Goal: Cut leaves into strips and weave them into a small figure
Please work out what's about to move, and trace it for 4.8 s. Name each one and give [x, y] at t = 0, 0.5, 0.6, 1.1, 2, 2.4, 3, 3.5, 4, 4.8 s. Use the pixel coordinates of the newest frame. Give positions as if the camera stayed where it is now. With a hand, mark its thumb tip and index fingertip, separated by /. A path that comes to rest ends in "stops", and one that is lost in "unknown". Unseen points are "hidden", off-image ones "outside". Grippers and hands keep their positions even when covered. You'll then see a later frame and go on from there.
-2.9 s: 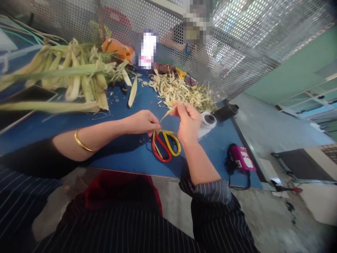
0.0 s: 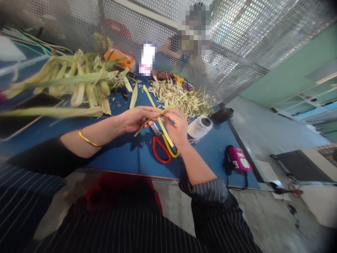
woven pale green leaf strips: [158, 116] [161, 117] [161, 116] [157, 113] [158, 122] [161, 128] [157, 117] [156, 116] [155, 112] [158, 117]
left hand: [159, 116]/[163, 114] [161, 117]/[162, 115] [161, 116]/[164, 114] [159, 113]/[161, 114] [162, 122]/[162, 125] [165, 132]/[158, 138] [159, 115]/[160, 118] [157, 113]/[160, 114] [160, 114]/[163, 115] [163, 120]/[164, 118]
right hand: [162, 117]/[160, 117] [160, 118]/[159, 120] [161, 117]/[159, 118] [171, 111]/[164, 112] [172, 111]/[170, 115] [165, 115]/[165, 116] [164, 119]/[161, 122] [161, 121]/[159, 123] [157, 122]/[154, 120] [162, 117]/[163, 119]

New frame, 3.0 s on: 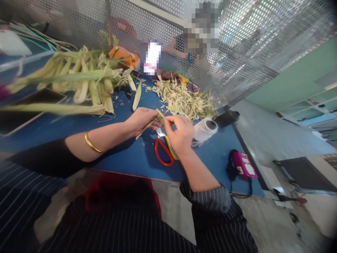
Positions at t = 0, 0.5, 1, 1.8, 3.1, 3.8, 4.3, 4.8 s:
left hand: [162, 116]/[163, 119] [160, 114]/[164, 115] [163, 115]/[166, 116] [166, 121]/[168, 119] [164, 117]/[160, 116] [163, 119]/[159, 114] [164, 121]/[159, 117] [161, 124]/[161, 122]
right hand: [167, 120]/[165, 123] [165, 122]/[163, 124] [160, 123]/[157, 121] [165, 118]/[167, 120] [170, 117]/[171, 117] [172, 117]/[171, 121] [166, 123]/[168, 129] [165, 119]/[167, 120]

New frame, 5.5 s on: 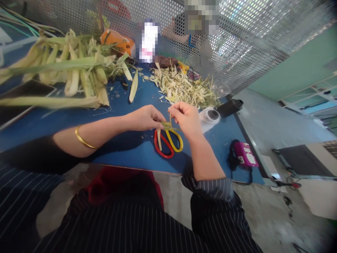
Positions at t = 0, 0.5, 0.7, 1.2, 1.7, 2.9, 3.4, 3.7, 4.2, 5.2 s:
woven pale green leaf strips: [166, 125] [171, 126] [168, 130] [159, 105] [161, 113] [157, 101] [158, 101] [159, 104] [159, 105] [164, 117]
left hand: [163, 129]/[165, 131] [169, 131]/[170, 134] [169, 134]/[163, 137] [164, 110]/[161, 112] [167, 114]/[164, 117] [161, 103]/[159, 99] [161, 103]/[161, 100] [163, 102]/[163, 106] [162, 105]/[161, 107] [170, 118]/[164, 123]
right hand: [170, 108]/[170, 113] [175, 102]/[176, 107] [171, 102]/[172, 108] [174, 106]/[173, 101] [177, 102]/[177, 106] [155, 119]/[159, 126] [156, 117]/[157, 122] [163, 110]/[163, 115] [160, 114]/[161, 123] [175, 101]/[172, 109]

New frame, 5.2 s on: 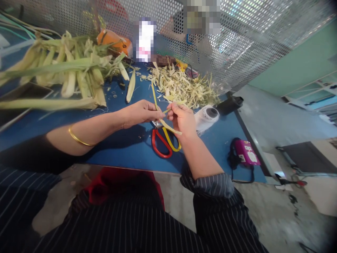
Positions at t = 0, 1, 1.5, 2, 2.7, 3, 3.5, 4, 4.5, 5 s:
woven pale green leaf strips: [161, 117] [163, 123] [162, 118] [156, 106] [155, 101] [158, 112] [161, 119] [154, 99] [156, 101] [155, 102]
left hand: [166, 117]/[160, 123] [165, 123]/[163, 132] [169, 116]/[167, 126] [165, 107]/[154, 114] [159, 98]/[161, 106] [161, 108]/[165, 113] [165, 119]/[164, 124] [158, 102]/[161, 98] stops
right hand: [171, 100]/[169, 108] [166, 106]/[170, 115] [172, 101]/[171, 107] [161, 111]/[169, 123] [165, 108]/[165, 117] [168, 103]/[165, 110] [167, 105]/[169, 112] [163, 107]/[164, 113] [158, 112]/[161, 121] [155, 114]/[160, 122]

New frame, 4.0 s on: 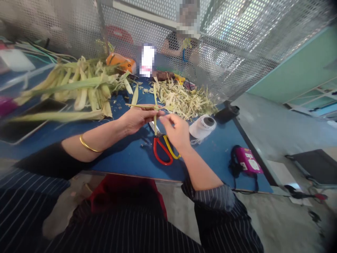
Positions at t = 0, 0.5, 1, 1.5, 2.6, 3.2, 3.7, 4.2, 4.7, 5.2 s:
woven pale green leaf strips: [156, 110] [157, 112] [157, 113] [155, 113] [157, 114] [160, 127] [158, 124] [159, 129] [161, 132] [157, 117]
left hand: [159, 112]/[162, 109] [162, 115]/[164, 109] [160, 114]/[162, 109] [155, 112]/[159, 112] [160, 112]/[159, 112] [166, 127]/[165, 128] [164, 122]/[163, 125] [162, 132]/[160, 137] [165, 134]/[158, 139] [162, 114]/[163, 118]
right hand: [164, 117]/[164, 123] [159, 121]/[162, 130] [157, 123]/[161, 131] [160, 123]/[162, 132] [162, 120]/[165, 126] [166, 115]/[166, 122] [174, 112]/[176, 119] [161, 121]/[163, 125] [164, 119]/[168, 126] [177, 112]/[178, 107]

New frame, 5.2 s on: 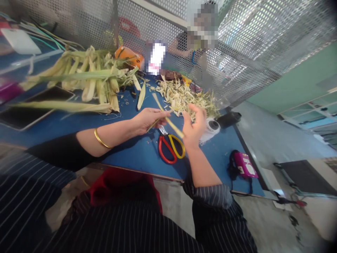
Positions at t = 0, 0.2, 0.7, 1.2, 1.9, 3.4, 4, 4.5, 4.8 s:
woven pale green leaf strips: [165, 116] [163, 106] [165, 114] [165, 112] [167, 118] [167, 111] [167, 115] [171, 110] [166, 113]
left hand: [170, 113]/[170, 118] [165, 108]/[166, 105] [169, 116]/[170, 113] [166, 106]/[169, 111] [172, 118]/[170, 117] [170, 113]/[171, 111] [169, 116]/[172, 117] [164, 108]/[167, 107] [168, 112]/[165, 115]
right hand: [186, 113]/[187, 108] [181, 114]/[180, 114] [163, 123]/[162, 129] [169, 116]/[167, 122] [177, 113]/[175, 116] [166, 120]/[165, 123] [162, 125]/[163, 132] [169, 120]/[168, 128] [166, 123]/[167, 130]

